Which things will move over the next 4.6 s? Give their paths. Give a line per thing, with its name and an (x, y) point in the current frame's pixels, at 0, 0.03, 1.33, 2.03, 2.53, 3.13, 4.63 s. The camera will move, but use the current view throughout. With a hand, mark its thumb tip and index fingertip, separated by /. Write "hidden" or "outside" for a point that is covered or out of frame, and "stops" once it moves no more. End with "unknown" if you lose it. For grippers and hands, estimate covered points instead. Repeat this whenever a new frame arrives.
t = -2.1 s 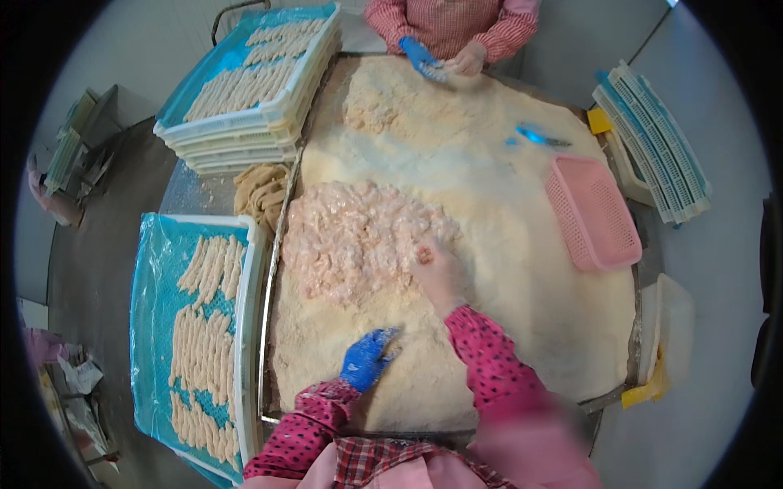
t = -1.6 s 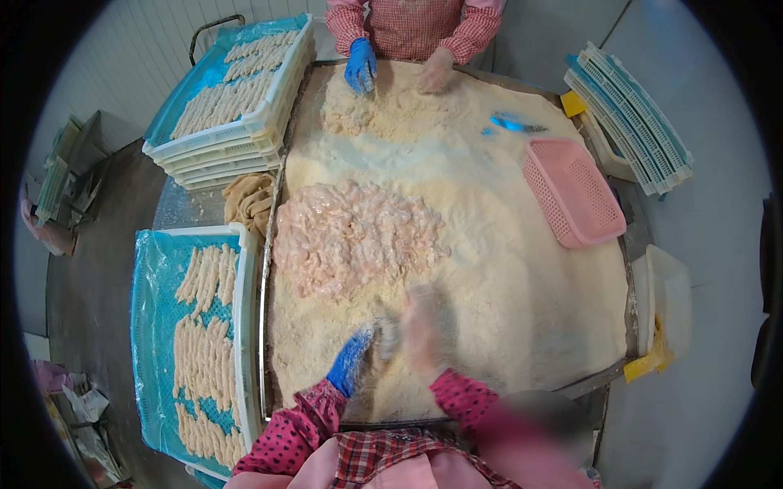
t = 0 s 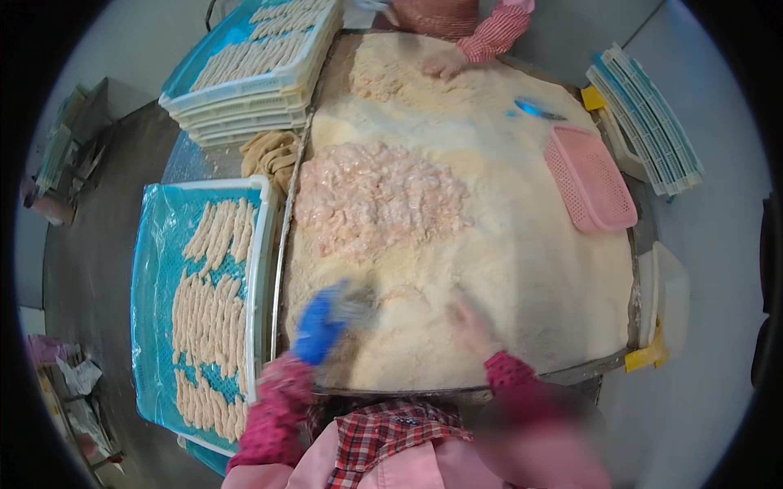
chicken strip: (401, 293) (401, 296) (203, 240) (189, 237) stops
chicken strip: hidden hidden (450, 215) (428, 299) (378, 285) (365, 294) (178, 362)
chicken strip: hidden hidden hidden hidden (445, 271) (409, 311) (409, 311)
left hand: (358, 306)/(357, 280) (375, 307)/(377, 282) (179, 237)/(181, 229) (422, 312)/(429, 285) (380, 295)/(381, 278) (375, 304)/(374, 281) (162, 367)/(168, 350)
right hand: (444, 314)/(450, 292) (441, 312)/(449, 288) (441, 220)/(443, 208) (473, 241)/(480, 231) (470, 273)/(473, 266) (434, 320)/(437, 307) (396, 317)/(389, 304)

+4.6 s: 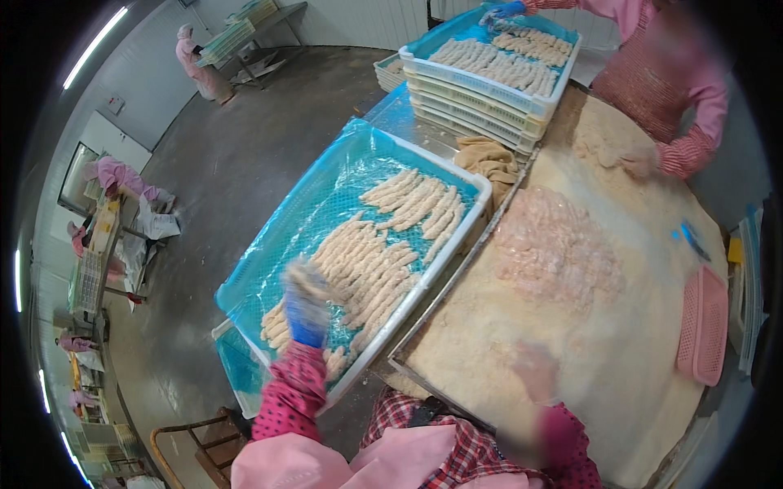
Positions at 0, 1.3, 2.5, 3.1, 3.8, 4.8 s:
chicken strip: (502, 353) (502, 353) (500, 343) (272, 306) hidden hidden
chicken strip: hidden hidden hidden (591, 288) (591, 369) (528, 361)
left hand: (292, 277)/(308, 265) (508, 330)/(517, 321) (535, 346)/(543, 309) (243, 270)/(265, 268) (522, 364)/(540, 341) (524, 370)/(531, 361)
right hand: (524, 360)/(525, 346) (558, 377)/(561, 364) (524, 364)/(554, 316) (582, 289)/(586, 279) (578, 366)/(579, 365) (588, 376)/(588, 372)

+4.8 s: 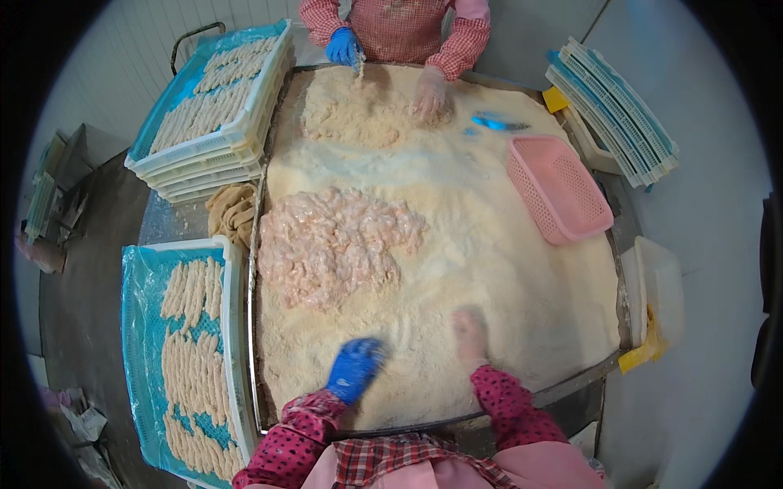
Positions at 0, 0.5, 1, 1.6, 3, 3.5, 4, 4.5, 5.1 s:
chicken strip: (380, 352) (316, 343) (342, 342) (313, 342) (329, 357) (340, 356) (346, 353) hidden hidden
chicken strip: hidden hidden (412, 285) (395, 335) (395, 350) (386, 350) (377, 351) (368, 351) (359, 362)
left hand: (381, 362)/(382, 350) (315, 361)/(311, 340) (352, 346)/(347, 336) (390, 358)/(390, 327) (311, 350)/(322, 337) (329, 346)/(340, 328) (344, 368)/(352, 336) (358, 361)/(361, 338) (362, 379)/(356, 328)
right hand: (455, 320)/(454, 316) (390, 329)/(387, 321) (409, 284)/(412, 278) (403, 351)/(407, 317) (390, 347)/(387, 341) (345, 371)/(336, 356) (342, 391)/(341, 343) (376, 372)/(386, 322) (366, 404)/(369, 345)

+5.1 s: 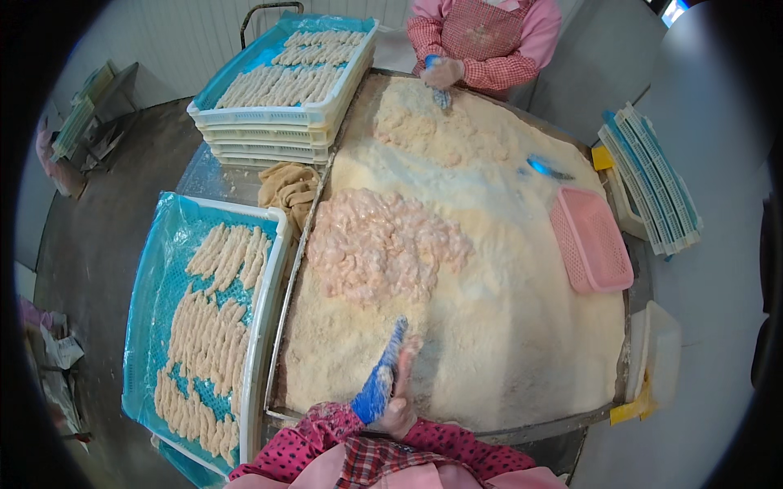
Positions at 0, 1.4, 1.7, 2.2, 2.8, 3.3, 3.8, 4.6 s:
chicken strip: hidden (437, 344) (434, 335) (402, 345) (383, 364) (380, 348) (395, 347) (192, 244)
left hand: (400, 377)/(399, 328) (228, 354)/(227, 328) (417, 362)/(424, 329) (403, 358)/(405, 345) (371, 368)/(384, 348) (355, 339)/(380, 325) (378, 347)/(397, 342) (169, 226)/(185, 227)
right hand: (397, 402)/(411, 346) (440, 357)/(435, 343) (452, 326)/(454, 313) (471, 276)/(476, 269) (455, 351)/(457, 335) (382, 366)/(383, 340) (373, 376)/(360, 349) (458, 243)/(466, 239)

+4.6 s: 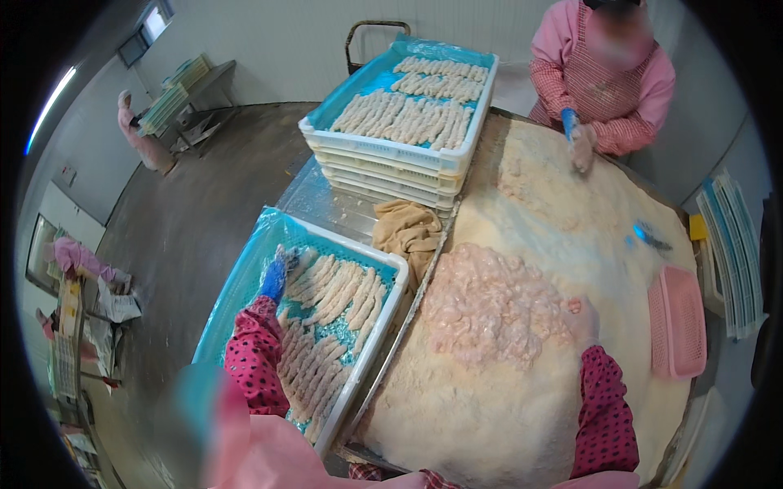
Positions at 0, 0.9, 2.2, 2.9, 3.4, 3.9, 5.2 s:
chicken strip: hidden (494, 420) (342, 282) (291, 263) stops
chicken strip: hidden hidden (586, 326) (503, 415) (494, 405) (454, 412) (498, 419)
left hand: (274, 241)/(290, 244) (484, 426)/(491, 400) (315, 267)/(347, 256) (422, 383)/(429, 360) (496, 415)/(498, 400) (451, 416)/(454, 403) (476, 401)/(496, 390)
right hand: (565, 310)/(573, 306) (527, 433)/(537, 417) (573, 321)/(579, 321) (535, 435)/(539, 421) (533, 374)/(541, 364) (525, 418)/(533, 405) (470, 428)/(473, 397)

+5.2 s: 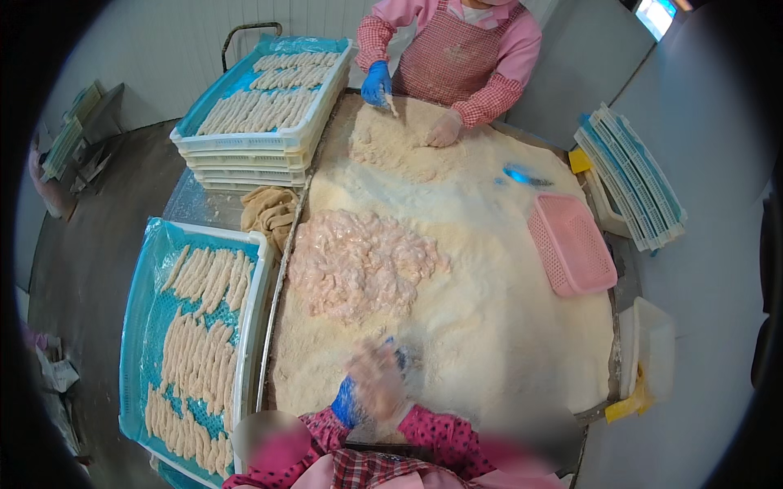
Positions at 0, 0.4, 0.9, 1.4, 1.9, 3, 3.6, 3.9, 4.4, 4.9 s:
chicken strip: (382, 367) (361, 359) (133, 387) (145, 400) (145, 400) (145, 400) hidden hidden hidden hidden
chicken strip: hidden hidden (455, 252) (386, 349) (376, 378) (348, 345) (173, 271) stops
chicken strip: hidden hidden hidden hidden hidden hidden (445, 255) (440, 266) (410, 341) (368, 367)
left hand: (359, 356)/(379, 343) (346, 351)/(366, 336) (116, 390)/(125, 373) (191, 360)/(190, 342) (366, 391)/(380, 376) (331, 334)/(351, 323) (161, 253)/(171, 249) (194, 270)/(203, 259) (412, 352)/(406, 330) (366, 375)/(371, 363)
right hand: (357, 381)/(350, 350) (366, 354)/(360, 327) (445, 257)/(452, 253) (400, 382)/(398, 365) (411, 344)/(415, 322) (393, 293)/(406, 271) (435, 259)/(441, 254) (441, 283)/(445, 273) (414, 365)/(419, 353) (390, 375)/(391, 356)

